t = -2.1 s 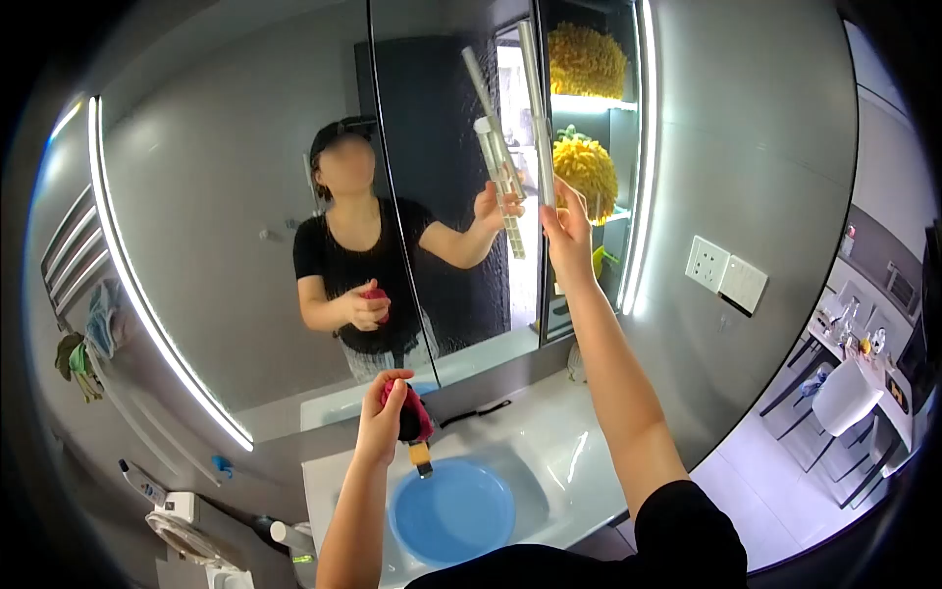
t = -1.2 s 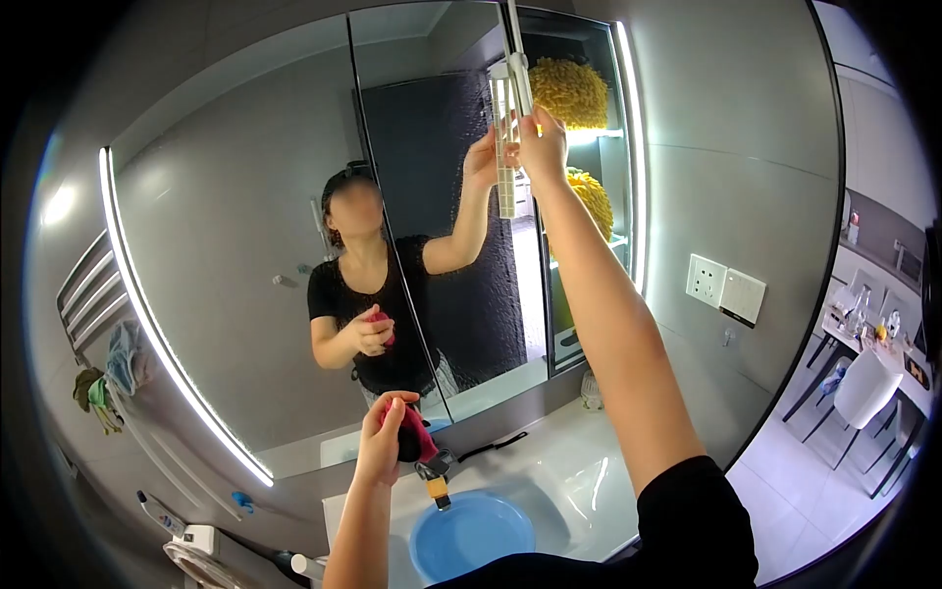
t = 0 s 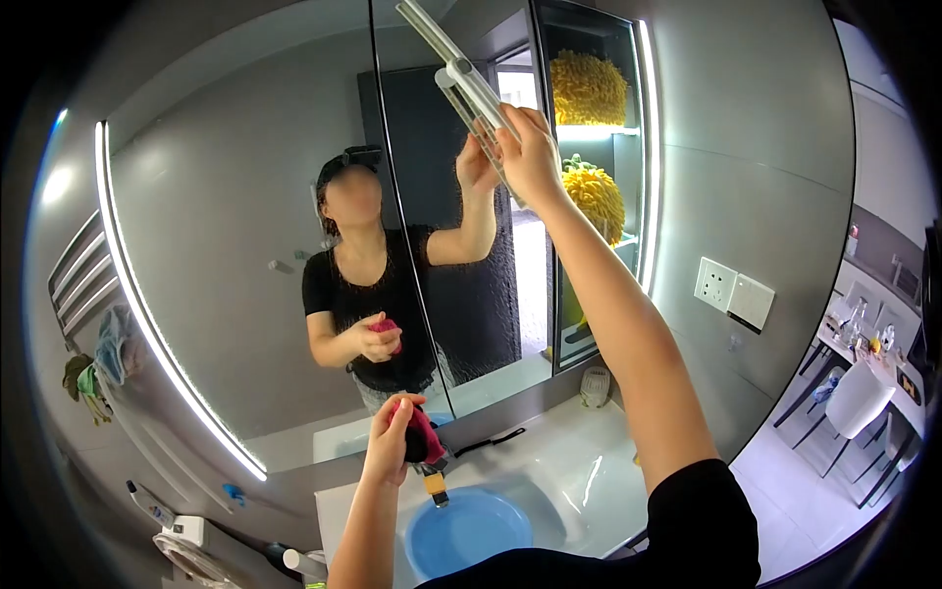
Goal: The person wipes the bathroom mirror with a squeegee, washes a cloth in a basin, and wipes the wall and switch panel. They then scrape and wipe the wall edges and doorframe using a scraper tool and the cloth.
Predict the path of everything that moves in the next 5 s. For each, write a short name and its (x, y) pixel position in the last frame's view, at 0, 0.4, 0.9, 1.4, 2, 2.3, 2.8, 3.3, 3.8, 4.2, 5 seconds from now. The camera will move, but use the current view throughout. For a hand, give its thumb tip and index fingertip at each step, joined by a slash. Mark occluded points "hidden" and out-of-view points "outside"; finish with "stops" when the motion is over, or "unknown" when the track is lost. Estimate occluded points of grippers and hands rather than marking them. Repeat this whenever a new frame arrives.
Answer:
white squeegee: (474, 85) (479, 54) (491, 38) (493, 130) (518, 271) (526, 342) (526, 367) (539, 420) (513, 461) (498, 489) (439, 452)
pink and dark gray cloth: (421, 437) (409, 439) (412, 437) (432, 437) (474, 444) (479, 450) (475, 465) (471, 471) (454, 490) (447, 474) (465, 517)
left hand: (404, 399)/(422, 402) (392, 401)/(410, 404) (398, 400)/(415, 403) (417, 400)/(434, 404) (464, 411)/(476, 415) (467, 417)/(480, 422) (461, 437)/(474, 441) (454, 441)/(467, 446) (431, 476)/(438, 474) (436, 469)/(433, 462) (467, 518)/(462, 511)
right hand: (504, 128)/(506, 106) (509, 86)/(509, 67) (527, 64)/(522, 45) (540, 146)/(522, 124) (560, 275)/(540, 258) (565, 340)/(545, 328) (564, 363)/(544, 353) (570, 416)/(551, 407) (545, 468)/(535, 460) (537, 498)/(525, 495) (484, 483)/(469, 473)

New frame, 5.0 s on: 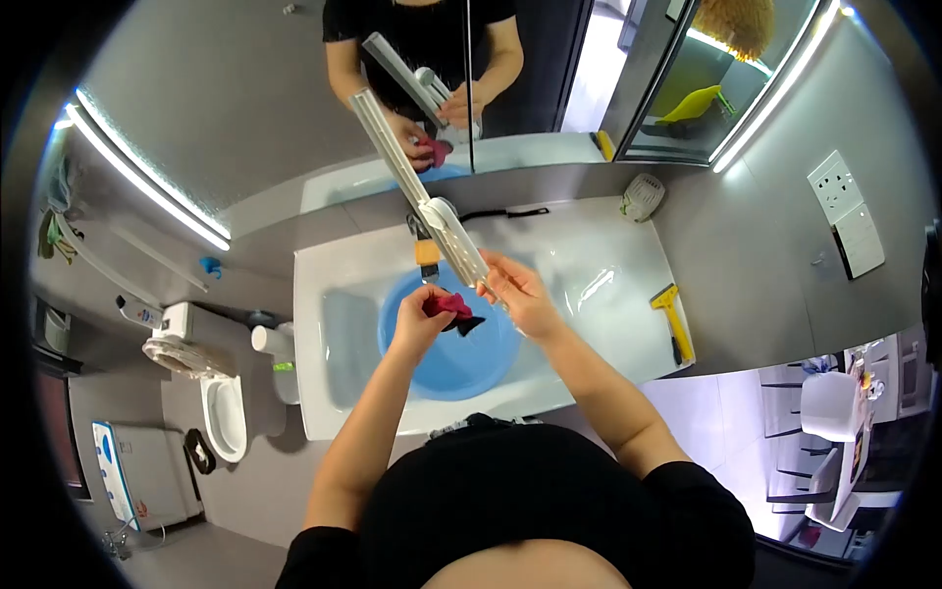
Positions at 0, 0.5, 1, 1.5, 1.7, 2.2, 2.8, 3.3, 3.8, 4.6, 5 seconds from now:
white squeegee: (439, 218) outside hidden hidden hidden hidden (427, 167) (465, 253) (419, 283) (301, 123) hidden
pink and dark gray cloth: (452, 311) (378, 233) (302, 211) (292, 220) (287, 223) (298, 227) (336, 242) (341, 267) (329, 265) (394, 295) (308, 271)
left hand: (453, 313)/(450, 302) (366, 223)/(363, 210) (286, 197)/(285, 181) (275, 208)/(274, 194) (270, 211)/(269, 196) (279, 212)/(279, 203) (316, 224)/(317, 216) (320, 251)/(321, 241) (310, 254)/(313, 247) (388, 283)/(385, 274) (297, 256)/(290, 247)
right hand: (488, 278)/(472, 256) outside unknown

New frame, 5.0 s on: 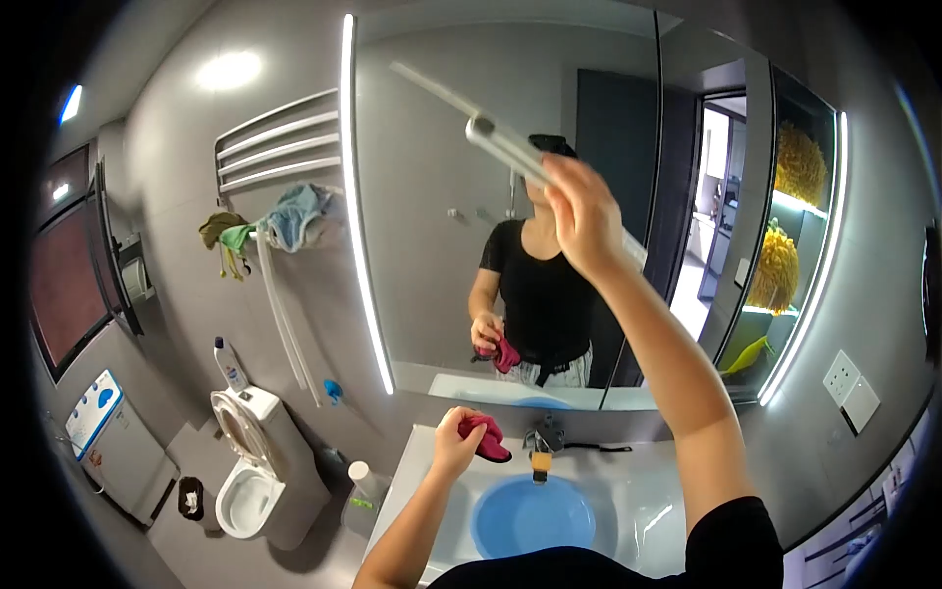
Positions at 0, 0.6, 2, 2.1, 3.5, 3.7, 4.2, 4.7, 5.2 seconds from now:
white squeegee: (505, 144) (527, 18) (457, 41) (453, 55) (468, 362) (467, 373) (474, 410) (497, 454) (523, 478)
pink and dark gray cloth: (486, 437) (447, 431) (430, 430) (430, 429) (441, 458) (442, 464) (441, 473) (454, 484) (462, 475)
left hand: (482, 425)/(478, 417) (441, 417)/(438, 411) (424, 417)/(421, 411) (425, 417)/(422, 411) (435, 444)/(433, 439) (437, 450)/(435, 444) (435, 459)/(433, 454) (449, 472)/(447, 467) (451, 461)/(452, 460)
right hand: (553, 190)/(550, 161) (558, 48)/(555, 28) (501, 51)/(484, 34) (503, 64)/(483, 46) (502, 377)/(488, 358) (502, 388)/(489, 369) (504, 420)/(490, 403) (527, 468)/(517, 453) (568, 497)/(556, 489)

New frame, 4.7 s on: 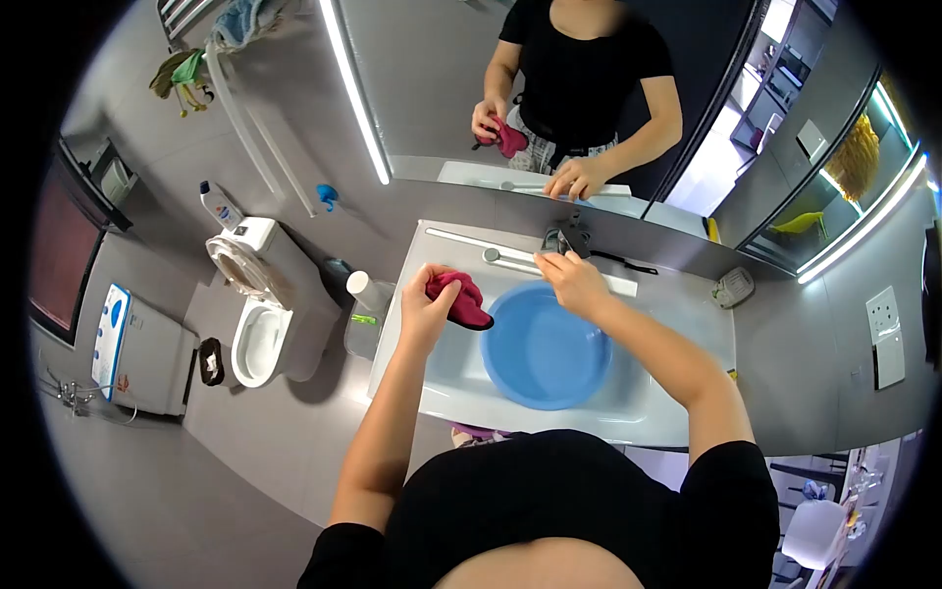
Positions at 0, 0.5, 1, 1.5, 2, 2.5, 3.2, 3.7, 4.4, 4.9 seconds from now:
white squeegee: (515, 259) (545, 293) (548, 273) (577, 268) (603, 271) (632, 281) (705, 320) (695, 360) (700, 356) (702, 365)
pink and dark gray cloth: (462, 299) (473, 285) (548, 311) (492, 277) (409, 193) (529, 210) (652, 246) (649, 281) (562, 340) (562, 339)
left hand: (457, 284)/(454, 276) (459, 268)/(461, 266) (545, 312)/(541, 304) (482, 258)/(482, 255) (400, 186)/(387, 184) (522, 204)/(511, 194) (651, 232)/(643, 221) (648, 265)/(640, 255) (557, 333)/(564, 318) (541, 329)/(549, 316)
right hand: (551, 279)/(540, 260) (596, 325)/(582, 312) (583, 324)/(572, 309) (608, 328)/(600, 306) (625, 334)/(622, 310) (650, 340)/(646, 321) (706, 375)/(707, 357) (701, 379)/(691, 379) (704, 377)/(708, 377) (574, 361)/(582, 340)

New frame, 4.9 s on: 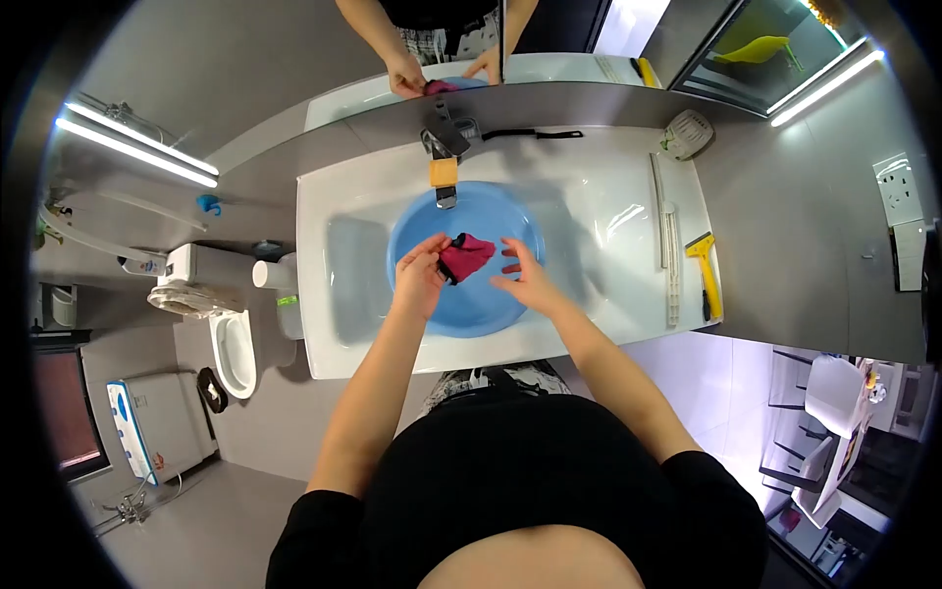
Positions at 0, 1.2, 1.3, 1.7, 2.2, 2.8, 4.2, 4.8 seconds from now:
pink and dark gray cloth: (465, 258) (479, 279) (478, 278) (448, 270) (461, 236) (461, 264) (456, 251) (463, 273)
left hand: (435, 256)/(442, 236) (460, 304)/(457, 294) (461, 298)/(456, 290) (441, 258)/(442, 259) (418, 261)/(425, 250) (451, 287)/(452, 270) (449, 235)/(464, 220) (454, 213)/(471, 231)
right hand: (493, 276)/(497, 248) (483, 287)/(491, 289) (491, 281)/(493, 282) (474, 270)/(462, 265) (486, 243)/(490, 240) (488, 292)/(472, 260) (457, 221)/(475, 207) (457, 228)/(445, 242)

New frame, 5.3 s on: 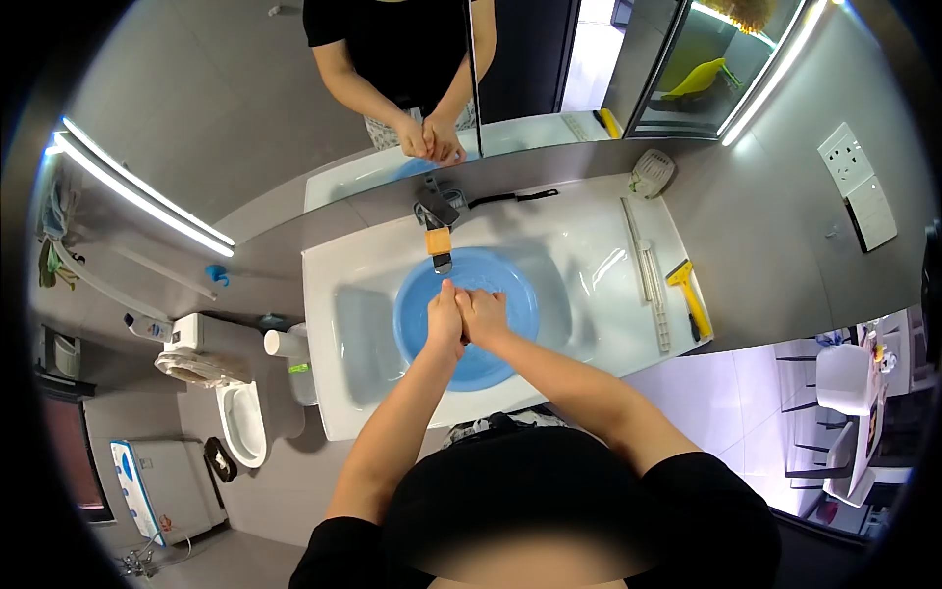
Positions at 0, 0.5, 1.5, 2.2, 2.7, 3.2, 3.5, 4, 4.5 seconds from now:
pink and dark gray cloth: (464, 333) (465, 317) (457, 322) (691, 333) (750, 286) (801, 198) (787, 155) (739, 211) (808, 222)
left hand: (443, 281)/(465, 294) (452, 283)/(473, 296) (462, 343)/(440, 297) (639, 316)/(636, 305) (726, 257)/(742, 257) (807, 238)/(804, 206) (809, 169)/(800, 150) (760, 217)/(747, 212) (820, 267)/(834, 210)
right hand: (457, 291)/(455, 311) (467, 288)/(460, 297) (466, 325)/(468, 310) (728, 316)/(717, 313) (774, 276)/(766, 270) (815, 265)/(824, 249) (820, 262)/(833, 245) (817, 265)/(824, 254) (832, 284)/(837, 279)

